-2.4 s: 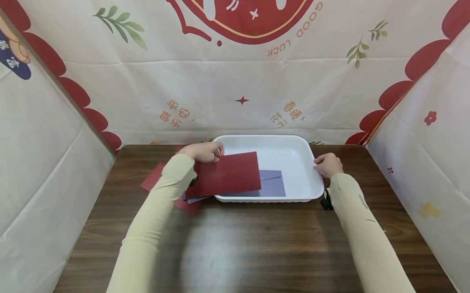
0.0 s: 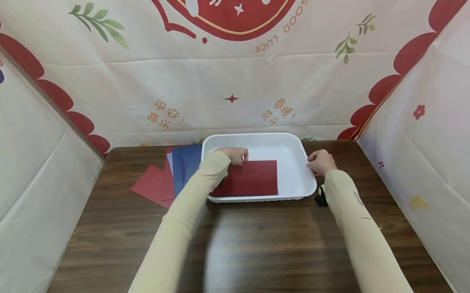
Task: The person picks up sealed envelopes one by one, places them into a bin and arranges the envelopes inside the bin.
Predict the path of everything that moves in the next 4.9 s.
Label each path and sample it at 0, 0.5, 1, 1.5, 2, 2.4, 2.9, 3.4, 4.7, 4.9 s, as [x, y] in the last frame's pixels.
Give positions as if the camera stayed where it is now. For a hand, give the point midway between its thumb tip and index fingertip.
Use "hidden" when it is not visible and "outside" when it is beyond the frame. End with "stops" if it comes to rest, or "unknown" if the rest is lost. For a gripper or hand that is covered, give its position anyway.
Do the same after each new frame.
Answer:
left hand: [251, 163] [251, 166] [252, 166] [251, 167] [251, 167] [251, 167] [251, 168] [250, 170] [204, 160] [200, 166]

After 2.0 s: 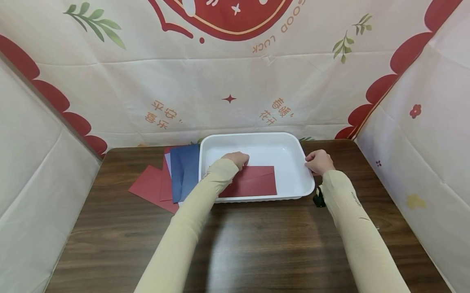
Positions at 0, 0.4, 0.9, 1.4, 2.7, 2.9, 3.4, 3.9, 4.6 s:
dark blue envelope: [185, 172] [185, 172] [185, 172] [185, 172] [185, 172] [184, 172] [184, 172] [179, 178] [172, 180]
left hand: [249, 167] [249, 167] [249, 168] [248, 170] [202, 160] [198, 166] [200, 177] [190, 182] [188, 181]

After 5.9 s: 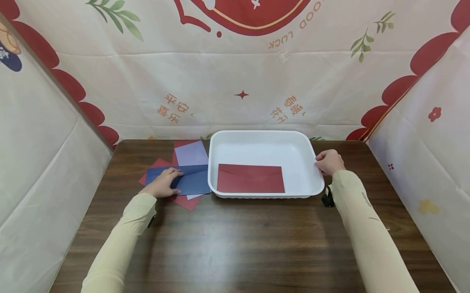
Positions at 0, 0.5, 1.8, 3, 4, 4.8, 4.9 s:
dark blue envelope: [178, 180] [177, 183] [176, 184] [176, 182] [172, 186] [166, 182] [167, 180]
left hand: [190, 182] [190, 172] [189, 175] [189, 173] [183, 169] [174, 163] [175, 161]

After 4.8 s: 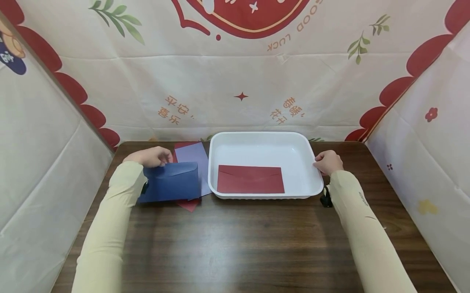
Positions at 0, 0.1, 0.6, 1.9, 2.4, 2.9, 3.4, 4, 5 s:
dark blue envelope: [167, 182] [168, 181] [188, 174] [242, 170] [253, 171] [256, 173] [254, 177] stops
left hand: [175, 164] [176, 162] [197, 155] [251, 152] [262, 152] [263, 155] [262, 160] stops

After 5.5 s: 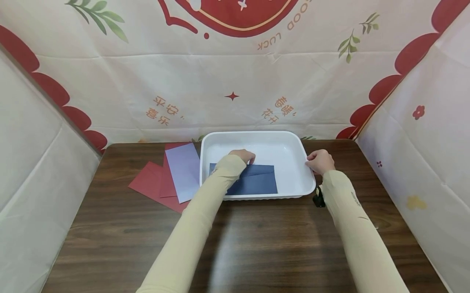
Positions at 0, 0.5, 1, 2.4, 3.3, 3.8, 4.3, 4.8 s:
lavender envelope: [184, 172] [184, 172] [184, 172] [180, 174] [176, 178] [173, 179] [164, 179] [163, 180]
red envelope: [167, 173] [167, 173] [167, 173] [167, 173] [164, 181] [164, 181] [160, 182] [160, 184]
red envelope: [155, 186] [155, 186] [155, 186] [155, 186] [158, 200] [159, 202] [163, 203] [167, 207]
left hand: [256, 164] [256, 166] [256, 167] [196, 169] [191, 180] [190, 181] [185, 179] [185, 180]

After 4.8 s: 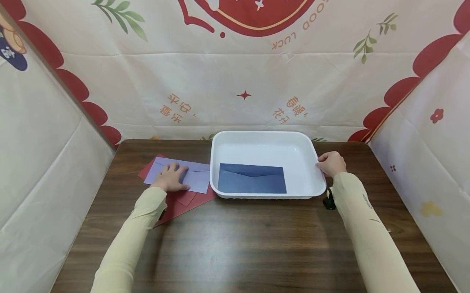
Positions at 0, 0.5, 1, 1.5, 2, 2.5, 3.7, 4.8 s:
red envelope: [173, 179] [172, 181] [183, 194] stops
left hand: [195, 177] [195, 177] [192, 165] [192, 167] [193, 167] [193, 170] [190, 163] [179, 153]

